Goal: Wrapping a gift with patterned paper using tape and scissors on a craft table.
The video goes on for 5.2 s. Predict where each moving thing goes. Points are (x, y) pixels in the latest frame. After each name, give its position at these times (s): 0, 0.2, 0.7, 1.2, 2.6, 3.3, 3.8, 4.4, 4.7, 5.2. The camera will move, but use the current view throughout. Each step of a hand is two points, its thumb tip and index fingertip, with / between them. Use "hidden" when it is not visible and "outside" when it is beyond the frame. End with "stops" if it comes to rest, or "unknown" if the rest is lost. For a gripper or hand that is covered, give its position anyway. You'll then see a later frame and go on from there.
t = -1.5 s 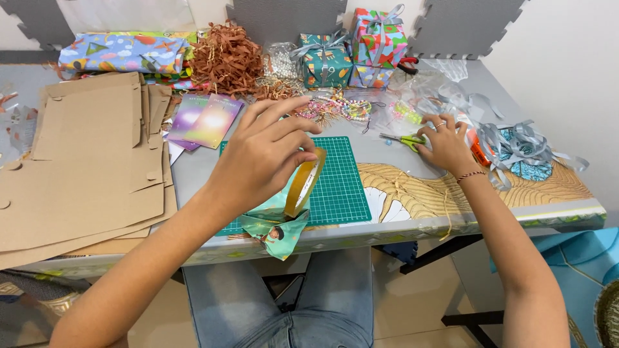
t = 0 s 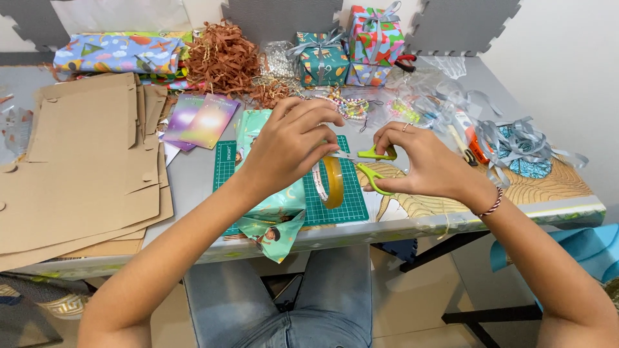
roll of clear yellowish tape: (328, 183) (331, 182) (318, 157) (321, 150) (345, 172) stops
green-handled scissors: (366, 163) (368, 163) (351, 144) (352, 141) (383, 148) stops
box in mint green patterned wrapping paper: (268, 186) (268, 186) (268, 186) (268, 186) (268, 186) (268, 186) (268, 186) (236, 168) (230, 167) (224, 172)
left hand: (341, 144)/(330, 144) (346, 145)/(334, 145) (332, 129)/(324, 130) (333, 127)/(329, 127) (340, 132)/(333, 137) (289, 294)/(274, 289) (263, 262)/(256, 242) (265, 226)/(267, 220) (265, 214)/(259, 217) (268, 219)/(268, 226)
right hand: (375, 183)/(383, 159) (377, 178)/(385, 156) (364, 156)/(366, 144) (362, 154)/(366, 142) (396, 141)/(395, 140) (302, 276)/(302, 285) (323, 239)/(322, 235) (297, 246)/(300, 243) (297, 239)/(300, 240) (303, 241)/(305, 242)

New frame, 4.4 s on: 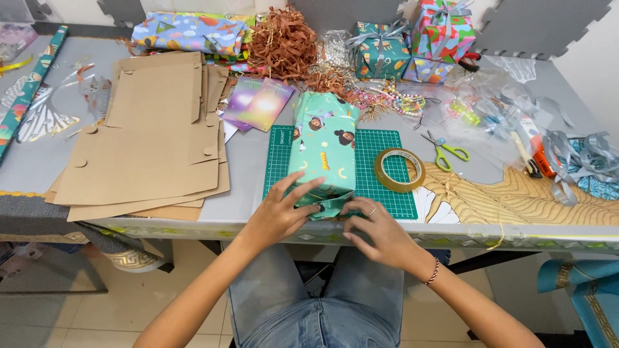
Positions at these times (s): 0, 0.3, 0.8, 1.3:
left hand: (313, 213)/(317, 208) (318, 202)/(311, 204) (321, 207)/(321, 213) (317, 208)/(321, 214)

